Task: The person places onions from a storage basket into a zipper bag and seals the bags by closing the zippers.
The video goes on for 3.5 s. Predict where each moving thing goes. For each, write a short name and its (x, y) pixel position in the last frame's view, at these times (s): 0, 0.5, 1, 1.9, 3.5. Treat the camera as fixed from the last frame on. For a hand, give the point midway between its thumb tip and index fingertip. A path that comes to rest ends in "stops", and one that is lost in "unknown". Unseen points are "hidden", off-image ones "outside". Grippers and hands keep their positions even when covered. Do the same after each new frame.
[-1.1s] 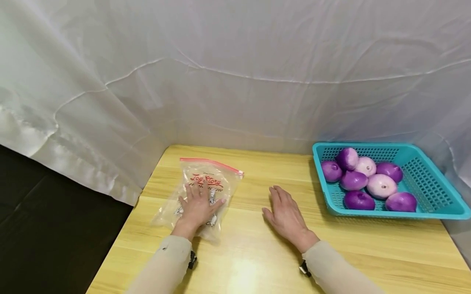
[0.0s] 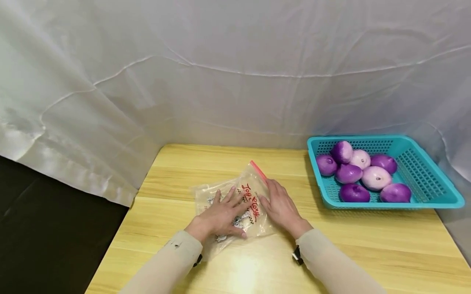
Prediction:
left hand: (251, 218) (245, 218) (240, 206) (272, 195) unknown
right hand: (265, 187) (273, 198) (272, 206) (286, 204) unknown

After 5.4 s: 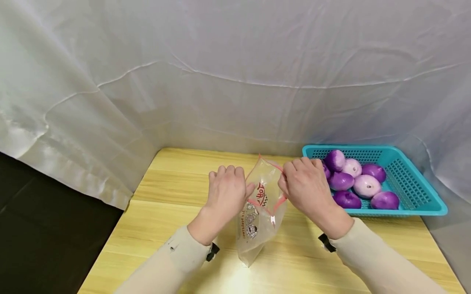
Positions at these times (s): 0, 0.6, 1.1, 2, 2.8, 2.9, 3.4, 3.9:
left hand: (247, 184) (241, 181) (245, 188) (240, 192) (228, 188) (232, 187) (239, 189) (237, 189)
right hand: (291, 174) (289, 181) (292, 186) (296, 182) (293, 177) (292, 178) (291, 181) (292, 177)

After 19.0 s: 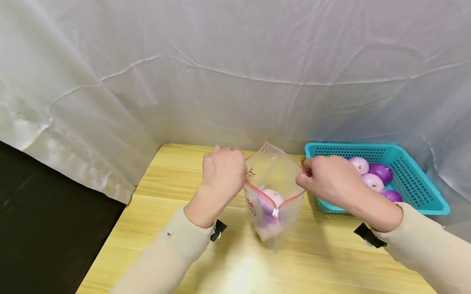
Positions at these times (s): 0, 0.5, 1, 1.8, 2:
left hand: (243, 167) (250, 170) (238, 183) (244, 183) unknown
right hand: (312, 178) (304, 184) (305, 188) (304, 183) unknown

